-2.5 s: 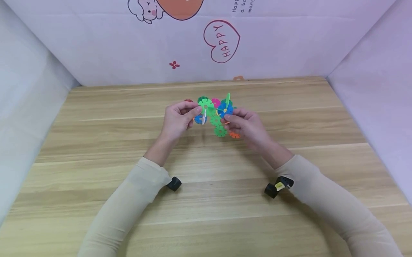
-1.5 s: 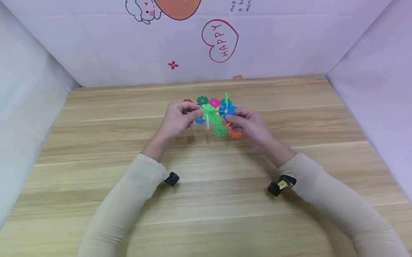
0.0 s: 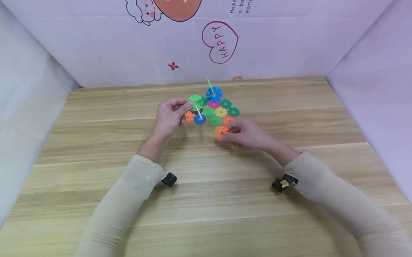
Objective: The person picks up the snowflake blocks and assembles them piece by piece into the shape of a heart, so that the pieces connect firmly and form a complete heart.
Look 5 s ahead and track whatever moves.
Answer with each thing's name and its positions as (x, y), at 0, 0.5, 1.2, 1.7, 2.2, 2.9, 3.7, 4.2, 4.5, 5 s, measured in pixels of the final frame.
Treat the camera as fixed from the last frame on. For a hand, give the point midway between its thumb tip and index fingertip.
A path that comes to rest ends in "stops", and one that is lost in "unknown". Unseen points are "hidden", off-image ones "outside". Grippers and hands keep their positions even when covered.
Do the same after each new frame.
snowflake block assembly: (196, 102) (196, 101) (199, 103) (203, 100) (200, 105) (211, 105) (234, 94) (230, 92) (232, 89) (231, 85)
orange snowflake block: (222, 133) (207, 125) (205, 125) (205, 122) (196, 126) (201, 124) (221, 112) (221, 112) (222, 108) (222, 104)
left hand: (196, 104) (197, 103) (200, 104) (204, 101) (201, 103) (206, 103) (188, 119) (189, 118) stops
right hand: (227, 140) (212, 131) (209, 132) (208, 129) (221, 120) (211, 125) (230, 115) (230, 113) (231, 109) (232, 106)

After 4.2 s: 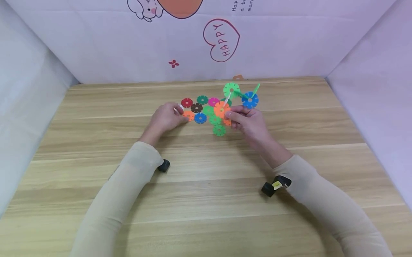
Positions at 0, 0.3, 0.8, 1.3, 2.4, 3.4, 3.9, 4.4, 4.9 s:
snowflake block assembly: (232, 91) (233, 87) (232, 83) (230, 80) (235, 79) (226, 84) stops
orange snowflake block: (222, 110) (223, 107) (223, 103) (220, 100) (217, 93) (212, 103) stops
orange snowflake block: (189, 116) (189, 117) (190, 118) (200, 114) (215, 107) (214, 114) (213, 113) stops
left hand: (189, 117) (189, 118) (191, 118) (202, 116) (216, 114) (220, 110) (218, 109) (218, 104) (218, 105)
right hand: (231, 112) (232, 108) (233, 104) (230, 102) (225, 99) (224, 107) (221, 108) stops

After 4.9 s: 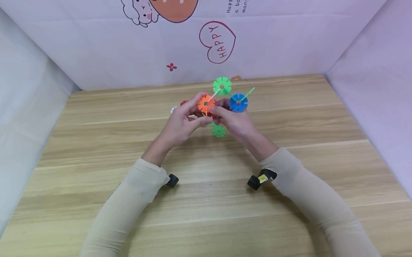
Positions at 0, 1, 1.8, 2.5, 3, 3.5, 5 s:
snowflake block assembly: (222, 86) (205, 77) (185, 77) (182, 80) (185, 79) (184, 80) (197, 83)
orange snowflake block: (206, 104) (201, 99) (183, 100) (180, 102) (184, 101) (185, 103) (193, 106)
orange snowflake block: (207, 114) (206, 109) (191, 110) (188, 110) (192, 110) (194, 112) (199, 115)
light green snowflake block: (219, 131) (219, 131) (219, 131) (219, 131) (216, 127) (208, 120) (203, 123)
left hand: (215, 107) (205, 98) (184, 102) (181, 104) (186, 104) (188, 106) (194, 108)
right hand: (215, 108) (213, 114) (223, 129) (226, 134) (224, 131) (216, 125) (211, 126)

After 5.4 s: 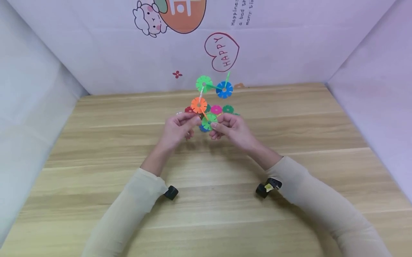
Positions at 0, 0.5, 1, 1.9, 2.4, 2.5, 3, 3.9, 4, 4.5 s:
snowflake block assembly: (204, 84) (201, 83) (198, 85) (189, 88) (195, 86) (197, 86) (196, 85) (191, 87) stops
orange snowflake block: (199, 105) (195, 104) (192, 104) (183, 106) (188, 105) (190, 104) (189, 105) stops
orange snowflake block: (205, 115) (200, 113) (197, 113) (189, 116) (193, 114) stops
light green snowflake block: (209, 122) (205, 121) (201, 121) (192, 123) (196, 121) (199, 121) stops
orange snowflake block: (231, 128) (231, 128) (231, 128) (229, 125) (234, 126) (235, 126) (232, 128) (212, 131) (211, 133) (206, 133)
left hand: (204, 118) (207, 123) (203, 125) (194, 126) (198, 124) (199, 123) (200, 125) stops
right hand: (217, 126) (220, 128) (242, 129) (233, 124) (239, 125) (239, 126) (233, 133) (215, 136) (215, 136) (211, 137)

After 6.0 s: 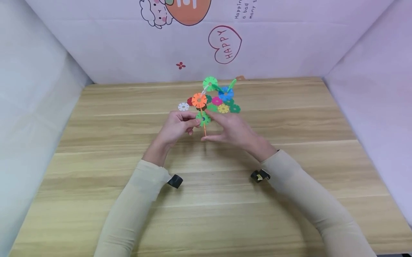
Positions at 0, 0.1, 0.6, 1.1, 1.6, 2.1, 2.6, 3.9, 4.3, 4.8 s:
snowflake block assembly: (210, 84) (210, 85) (210, 83) (194, 75) (192, 78) (195, 79) (194, 79) (188, 74) stops
orange snowflake block: (200, 101) (199, 101) (199, 99) (188, 94) (185, 97) (188, 99) (188, 98) (185, 94) stops
orange snowflake block: (201, 111) (201, 111) (201, 109) (192, 104) (190, 106) (192, 108) (192, 107) (191, 102) stops
light green snowflake block: (203, 119) (202, 119) (203, 117) (196, 111) (194, 114) (195, 116) (195, 115) (197, 110) stops
orange snowflake block: (205, 131) (205, 131) (206, 127) (199, 119) (197, 122) (199, 124) (200, 123) (202, 119) stops
light green snowflake block: (217, 115) (217, 115) (217, 115) (217, 115) (217, 115) (217, 118) (220, 122) (207, 130) (205, 132) (203, 128)
left hand: (205, 120) (205, 119) (205, 119) (198, 115) (196, 117) (198, 118) (197, 118) (200, 114) stops
right hand: (207, 126) (207, 127) (208, 125) (230, 124) (224, 116) (222, 118) (224, 121) (216, 132) (214, 132) (211, 129)

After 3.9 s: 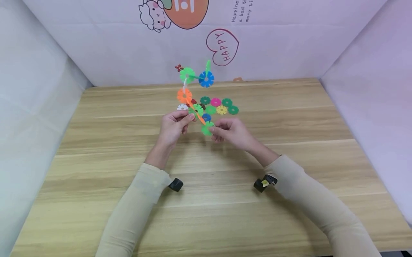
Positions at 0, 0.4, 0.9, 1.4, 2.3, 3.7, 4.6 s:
snowflake block assembly: (187, 76) (188, 80) (188, 78) (197, 62) (175, 65) (178, 68) (174, 65)
orange snowflake block: (185, 96) (185, 98) (184, 97) (189, 82) (170, 85) stops
orange snowflake block: (190, 104) (191, 107) (190, 104) (195, 93) (177, 95) (180, 95) (179, 92)
light green snowflake block: (196, 111) (196, 114) (196, 111) (199, 101) (181, 101) (183, 102) (184, 99)
orange snowflake block: (202, 119) (201, 123) (201, 120) (202, 110) (186, 110) (189, 110) (191, 106)
light green snowflake block: (208, 128) (206, 130) (204, 127) (205, 118) (191, 117) (193, 116) (195, 114)
blue snowflake block: (207, 118) (207, 118) (207, 118) (206, 118) (205, 118) (208, 131) (205, 123)
left hand: (199, 115) (198, 116) (198, 115) (205, 120) (191, 120) (193, 119) (196, 117)
right hand: (215, 132) (213, 133) (210, 129) (210, 120) (207, 117) (213, 135) (208, 128)

